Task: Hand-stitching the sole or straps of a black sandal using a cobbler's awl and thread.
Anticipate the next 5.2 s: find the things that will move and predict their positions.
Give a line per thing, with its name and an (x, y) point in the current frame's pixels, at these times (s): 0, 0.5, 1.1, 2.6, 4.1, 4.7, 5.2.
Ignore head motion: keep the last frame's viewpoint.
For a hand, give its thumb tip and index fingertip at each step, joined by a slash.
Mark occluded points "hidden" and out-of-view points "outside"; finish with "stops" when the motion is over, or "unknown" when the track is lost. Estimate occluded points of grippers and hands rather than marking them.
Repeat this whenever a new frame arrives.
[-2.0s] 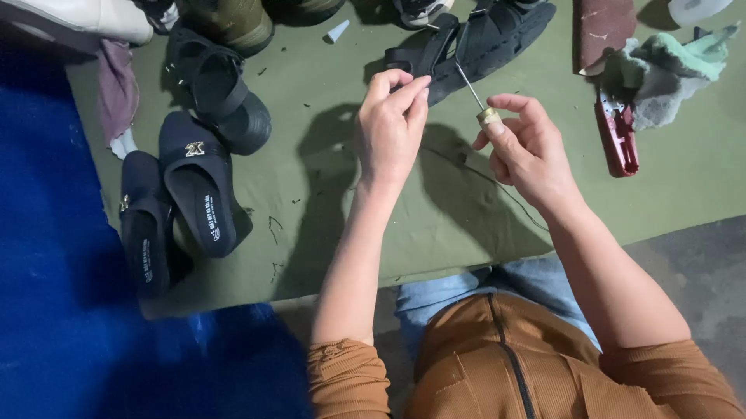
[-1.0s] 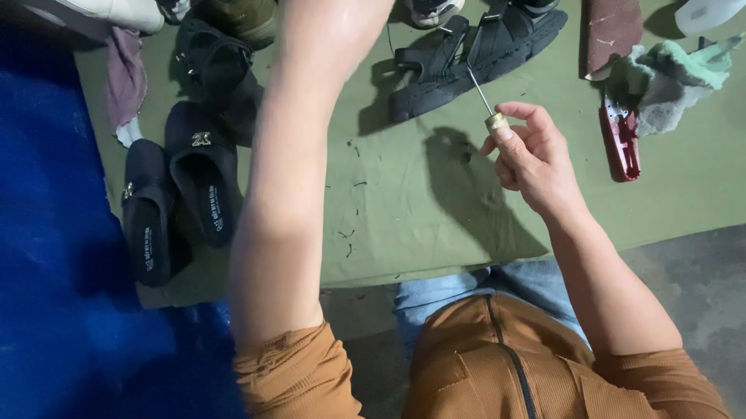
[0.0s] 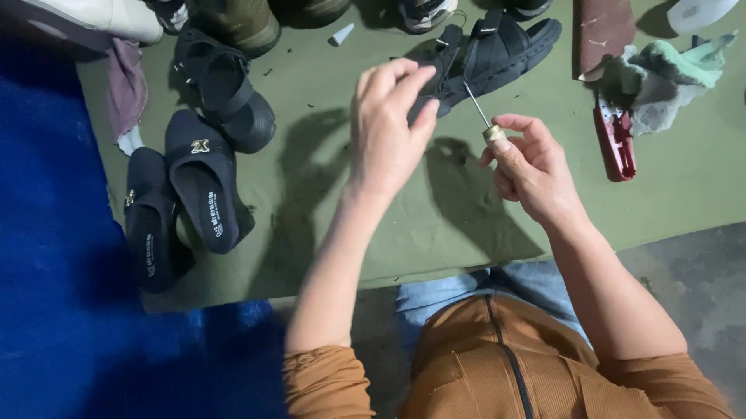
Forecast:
cobbler's awl: (492, 132) (489, 133) (488, 146) (501, 139) (502, 162) (513, 184) (512, 186)
black cross-strap sandal: (480, 63) (470, 66) (475, 74) (472, 51) (481, 92) (485, 103) (485, 102)
left hand: (432, 101)/(430, 67) (448, 115)/(437, 82) (442, 129)/(442, 92) (434, 108)/(440, 65) (444, 140)/(438, 99) (446, 139)/(457, 112) (448, 139)/(463, 116)
right hand: (498, 137)/(495, 126) (493, 141)/(492, 128) (495, 155)/(491, 140) (503, 146)/(504, 134) (507, 176)/(505, 151) (519, 203)/(519, 177) (518, 203)/(519, 177)

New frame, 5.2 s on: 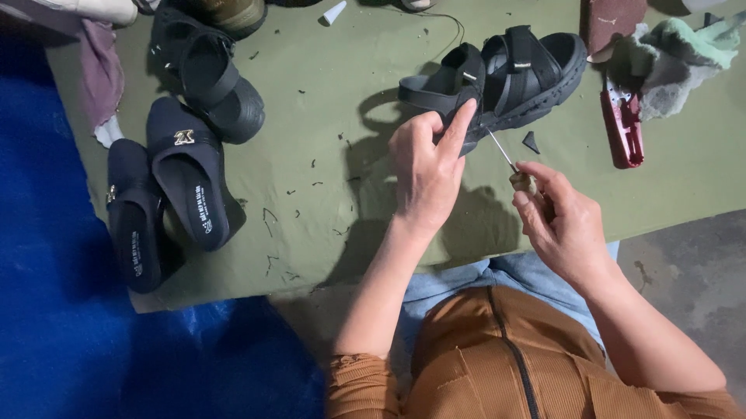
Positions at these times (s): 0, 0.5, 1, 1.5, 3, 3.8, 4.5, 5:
cobbler's awl: (519, 177) (518, 177) (516, 172) (506, 153) (500, 141) (497, 135) (488, 130) (486, 129)
black cross-strap sandal: (495, 88) (496, 89) (495, 89) (490, 89) (490, 78) (484, 77) (482, 72) (479, 73)
left hand: (451, 128)/(468, 104) (452, 131)/(468, 109) (449, 131)/(465, 110) (435, 142)/(461, 110) (446, 128)/(456, 94) (435, 142)/(446, 84) (430, 124)/(430, 80) (422, 108)/(432, 91)
right hand: (525, 195)/(526, 168) (524, 195)/(524, 168) (523, 192)/(517, 167) (542, 190)/(514, 154) (518, 172)/(506, 150) (532, 165)/(499, 136) (496, 149)/(484, 124) (497, 146)/(484, 128)

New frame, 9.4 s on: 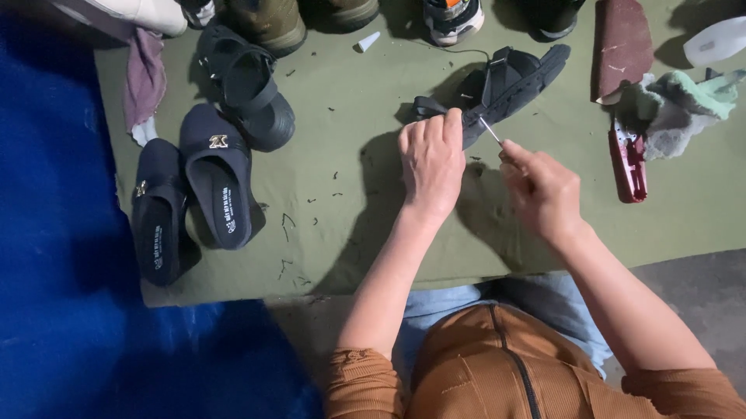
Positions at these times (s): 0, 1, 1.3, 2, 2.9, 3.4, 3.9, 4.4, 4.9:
cobbler's awl: (504, 149) (508, 152) (511, 152) (510, 172) (504, 153) stops
black cross-strap sandal: (493, 94) (493, 94) (496, 94) (505, 107) (497, 95) stops
left hand: (452, 128)/(455, 111) (448, 128)/(455, 112) (450, 128)/(457, 113) (457, 135)/(469, 119) (455, 145)/(460, 105) stops
right hand: (510, 168)/(504, 145) (511, 159)/(508, 146) (518, 158)/(510, 144) (520, 175)/(508, 161) (509, 172)/(511, 144) (512, 155)/(488, 147) (515, 156)/(495, 149) (504, 164)/(502, 143) (499, 165)/(502, 142)

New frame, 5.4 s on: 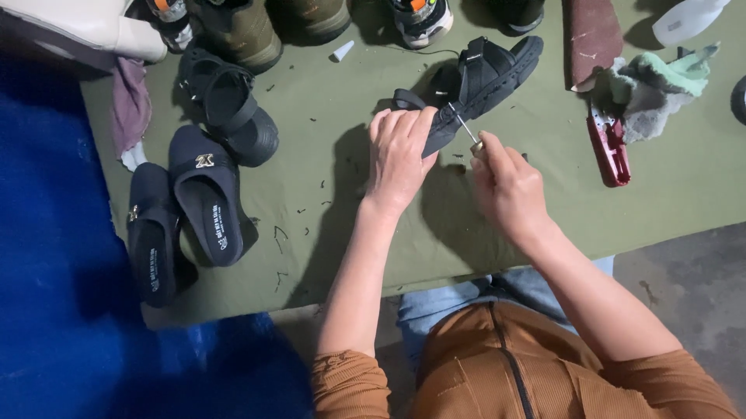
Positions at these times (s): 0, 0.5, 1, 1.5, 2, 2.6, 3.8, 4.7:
left hand: (434, 144)/(433, 109) (435, 143)/(432, 109) (434, 142)/(434, 109) (433, 143)/(432, 109) (434, 144)/(434, 110) (423, 135)/(425, 102) (425, 96)/(437, 89) (428, 82)/(433, 92)
right hand: (478, 160)/(481, 136) (478, 159)/(478, 136) (481, 157)/(484, 131) (475, 157)/(474, 133) (487, 151)/(472, 142) (484, 163)/(474, 150) (486, 163)/(470, 154) (481, 162)/(468, 152)

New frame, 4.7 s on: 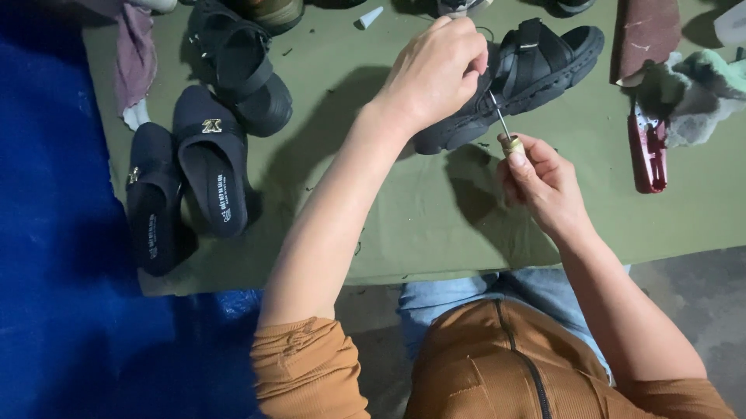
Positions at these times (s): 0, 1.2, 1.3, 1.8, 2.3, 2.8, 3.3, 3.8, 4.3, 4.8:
cobbler's awl: (511, 143) (509, 141) (506, 141) (505, 141) (507, 142) (508, 143) (509, 143) (496, 137) (496, 124) (495, 119)
black cross-strap sandal: (507, 86) (507, 86) (507, 86) (507, 86) (507, 86) (507, 86) (507, 86) (522, 90) stops
black stitching thread: (486, 33) (490, 82) (486, 86) (477, 88) (459, 59) (437, 25) (488, 88) hidden hidden hidden
left hand: (465, 61)/(470, 73) (465, 54)/(478, 58) (475, 60)/(481, 82) (471, 74)/(472, 83) (472, 92)/(482, 118) (492, 74)/(505, 97) (503, 57)/(511, 76) (501, 57)/(513, 83) (504, 57)/(508, 77) (491, 69)/(496, 86)
right hand: (514, 155)/(499, 143) (504, 157)/(504, 137) (502, 159)/(504, 138) (500, 159)/(502, 139) (502, 156)/(501, 141) (501, 157)/(500, 142) (502, 158)/(501, 141) (489, 162)/(500, 113) (491, 143)/(493, 115) (491, 145)/(494, 114)

